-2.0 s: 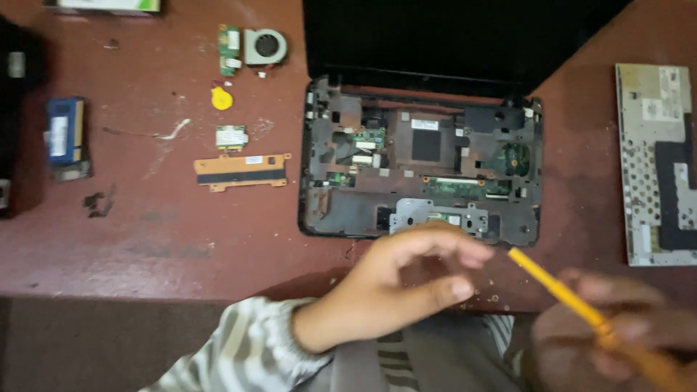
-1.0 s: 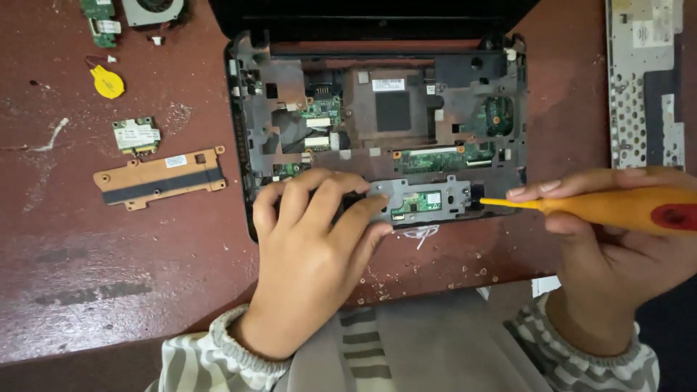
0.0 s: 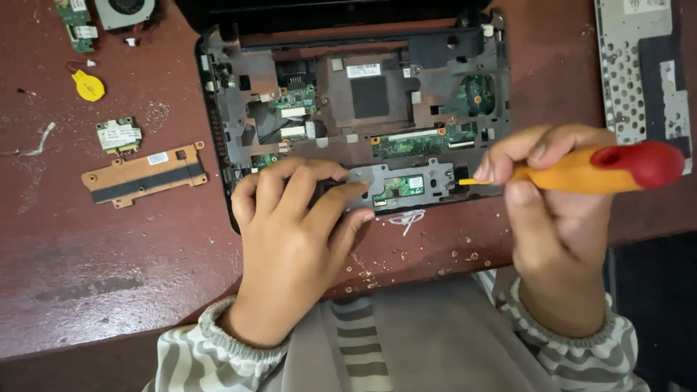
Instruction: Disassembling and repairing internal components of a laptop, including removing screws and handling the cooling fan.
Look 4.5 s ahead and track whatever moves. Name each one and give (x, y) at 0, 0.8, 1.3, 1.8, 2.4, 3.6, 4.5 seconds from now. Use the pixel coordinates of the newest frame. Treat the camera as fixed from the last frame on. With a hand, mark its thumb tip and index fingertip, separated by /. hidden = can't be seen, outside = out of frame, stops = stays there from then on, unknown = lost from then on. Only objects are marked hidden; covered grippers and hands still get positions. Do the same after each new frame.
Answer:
yellow screwdriver with red cap: (577, 172) (554, 169) (568, 161) (581, 161) (566, 143) (577, 159) (568, 151)
right hand: (517, 176)/(543, 162) (468, 187)/(490, 165) (514, 174)/(506, 152) (485, 175)/(542, 113) (516, 169)/(525, 116) (490, 172)/(542, 131) (490, 177)/(545, 69)

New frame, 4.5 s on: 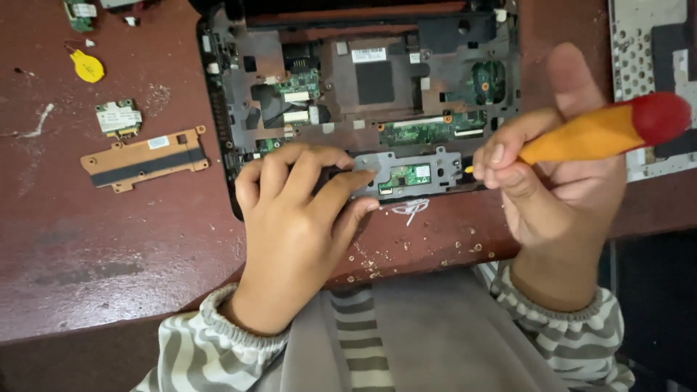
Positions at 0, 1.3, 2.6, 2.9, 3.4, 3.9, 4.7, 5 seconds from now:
yellow screwdriver with red cap: (580, 136) (567, 186) (589, 154) (583, 175) (586, 162) (589, 153) (562, 163) (559, 180)
right hand: (499, 163)/(559, 52) (505, 205)/(552, 107) (546, 181)/(558, 92) (504, 175)/(549, 124) (538, 186)/(538, 116) (506, 164)/(529, 149) (489, 174)/(518, 132) (484, 183)/(510, 160)

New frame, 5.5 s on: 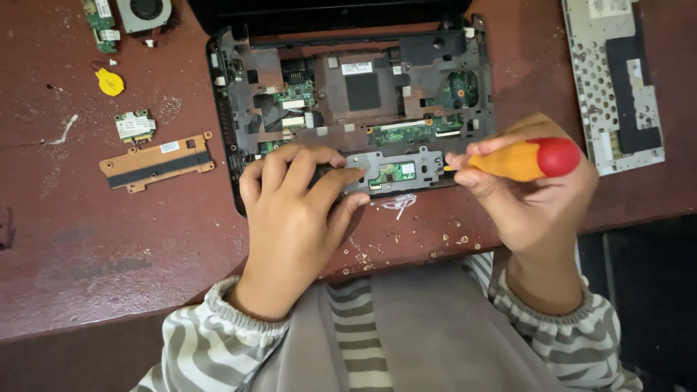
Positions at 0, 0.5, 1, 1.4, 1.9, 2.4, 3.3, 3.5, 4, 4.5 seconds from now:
yellow screwdriver with red cap: (516, 161) (676, 136) (583, 152) (573, 152) (591, 161) (589, 308) (569, 331) stops
tiny dark screw: hidden hidden hidden hidden hidden hidden (404, 308) (405, 305) (408, 288) (408, 287)
left hand: (368, 189)/(358, 172) (367, 199)/(359, 179) (253, 202)/(250, 179) (17, 100)/(27, 93) (35, 104)/(19, 112) (363, 256)/(376, 259) (386, 294)/(397, 297) (387, 288)/(397, 296) stops
right hand: (459, 169)/(477, 149) (630, 134)/(667, 122) (592, 162)/(584, 145) (590, 156)/(574, 146) (604, 164)/(596, 154) (593, 331)/(653, 300) (584, 349)/(609, 317) (582, 344)/(608, 314) (580, 341)/(610, 311) (579, 341)/(616, 319)

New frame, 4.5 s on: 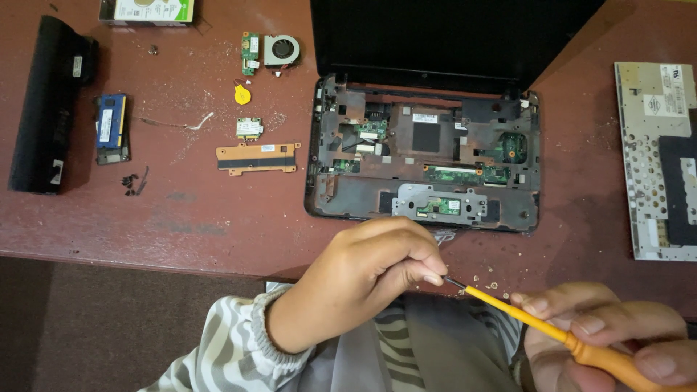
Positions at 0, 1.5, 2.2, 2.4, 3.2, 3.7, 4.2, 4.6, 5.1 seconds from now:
yellow screwdriver with red cap: (585, 352) (518, 195) (458, 178) (455, 174) (443, 151) (431, 177) (441, 155) (441, 161) (444, 154)
tiny dark screw: (445, 278) (402, 193) (382, 184) (382, 184) (380, 179) hidden hidden hidden hidden
left hand: (435, 263)/(439, 270) (386, 207)/(373, 188) stops
right hand: (593, 363)/(629, 346) (470, 199)/(490, 178) (418, 188)/(428, 170) (414, 188)/(424, 167) (417, 170)/(410, 156) (391, 188)/(407, 164) (406, 169)/(413, 157) (412, 177)/(409, 157) (415, 169)/(417, 156)

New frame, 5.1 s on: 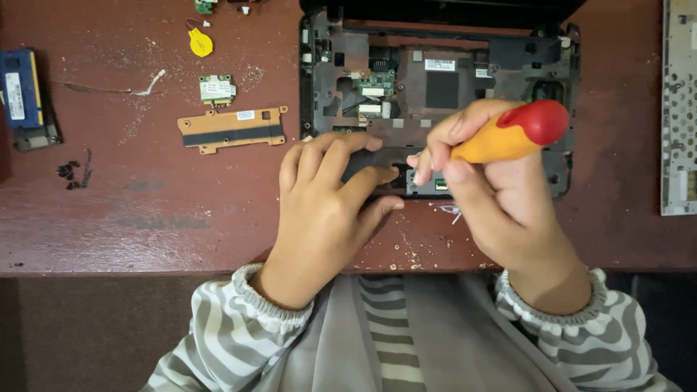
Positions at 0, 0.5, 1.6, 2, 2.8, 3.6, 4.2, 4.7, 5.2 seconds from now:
yellow screwdriver with red cap: (498, 139) (483, 140) (482, 152) (477, 153) (509, 144) (497, 145) (483, 146) (480, 138) (485, 150)
right hand: (455, 159)/(457, 141) (432, 162)/(440, 139) (413, 176)/(422, 167) (450, 171)/(424, 164) (450, 162)/(472, 151) (433, 164)/(457, 153) (425, 170)/(436, 151) (443, 164)/(439, 142) (422, 165)/(441, 160)

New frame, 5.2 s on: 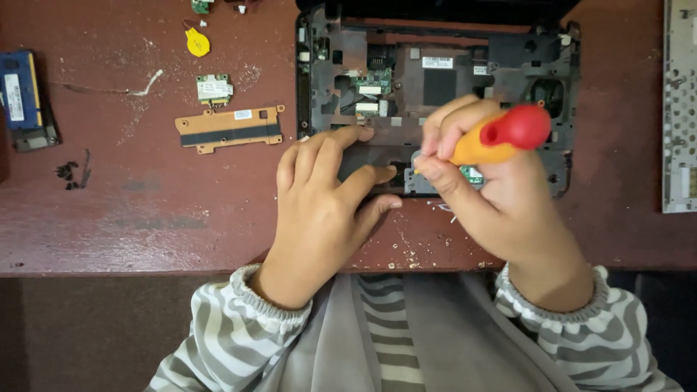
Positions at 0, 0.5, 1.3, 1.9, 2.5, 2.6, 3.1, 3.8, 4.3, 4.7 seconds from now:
yellow screwdriver with red cap: (486, 139) (488, 135) (491, 136) (495, 139) (483, 143) (475, 161) (498, 115) (494, 159) (511, 140) (496, 160)
right hand: (423, 155)/(441, 150) (437, 162)/(441, 138) (440, 163)/(441, 138) (432, 145)/(453, 144) (444, 165)/(448, 134) (431, 176)/(450, 151) (440, 148)/(456, 110) (425, 172)/(464, 142) (466, 159)/(476, 133) (427, 184)/(461, 127)

